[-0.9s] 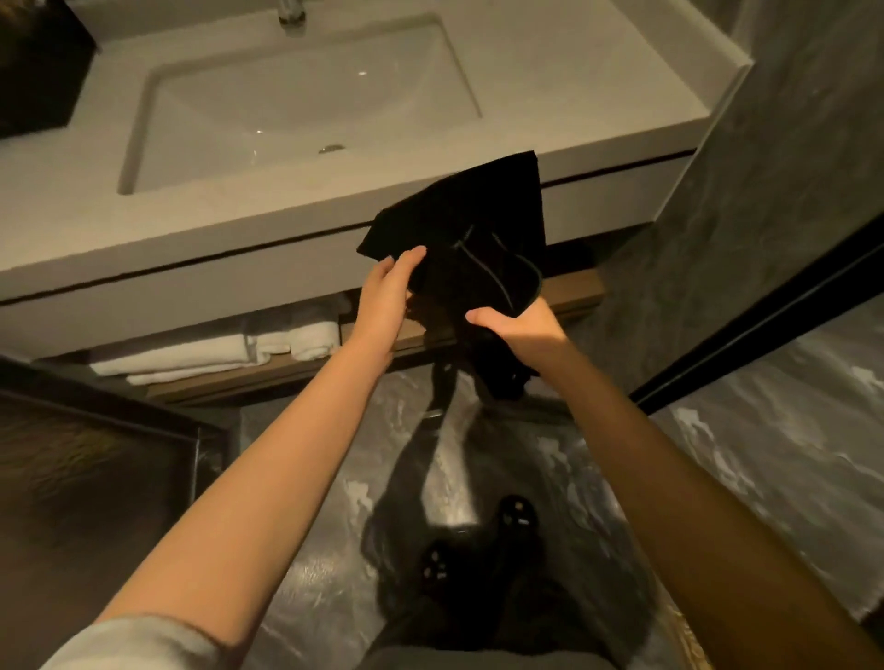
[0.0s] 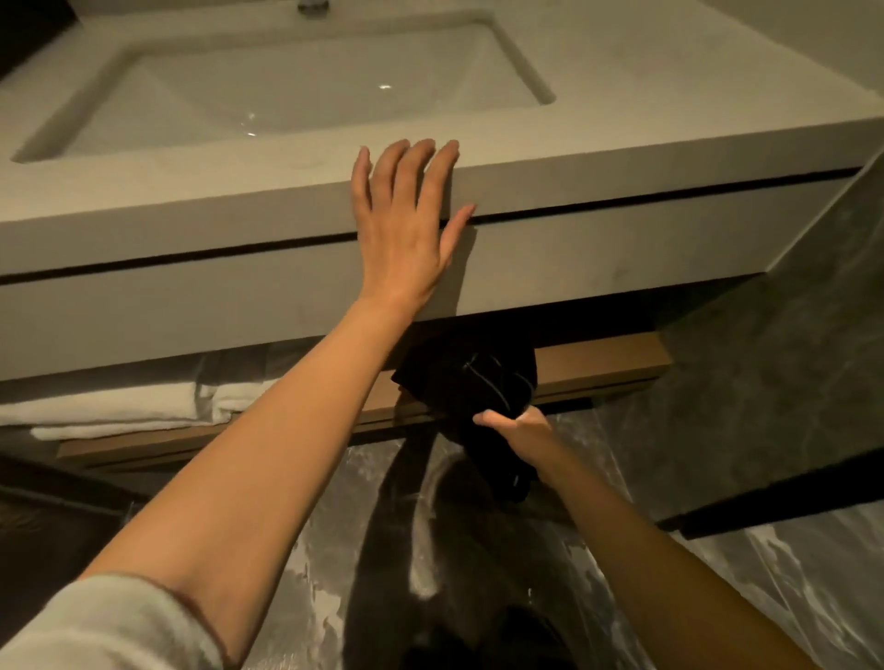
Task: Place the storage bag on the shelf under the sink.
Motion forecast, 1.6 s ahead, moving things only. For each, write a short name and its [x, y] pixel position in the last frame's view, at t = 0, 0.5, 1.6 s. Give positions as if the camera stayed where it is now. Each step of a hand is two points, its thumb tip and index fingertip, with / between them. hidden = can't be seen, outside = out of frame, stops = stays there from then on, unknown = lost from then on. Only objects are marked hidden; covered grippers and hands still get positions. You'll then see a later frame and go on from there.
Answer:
black drawstring storage bag: [472, 384] [460, 363] [450, 356]
right hand: [474, 413]/[495, 414] [450, 362]/[463, 358] [451, 365]/[473, 351]

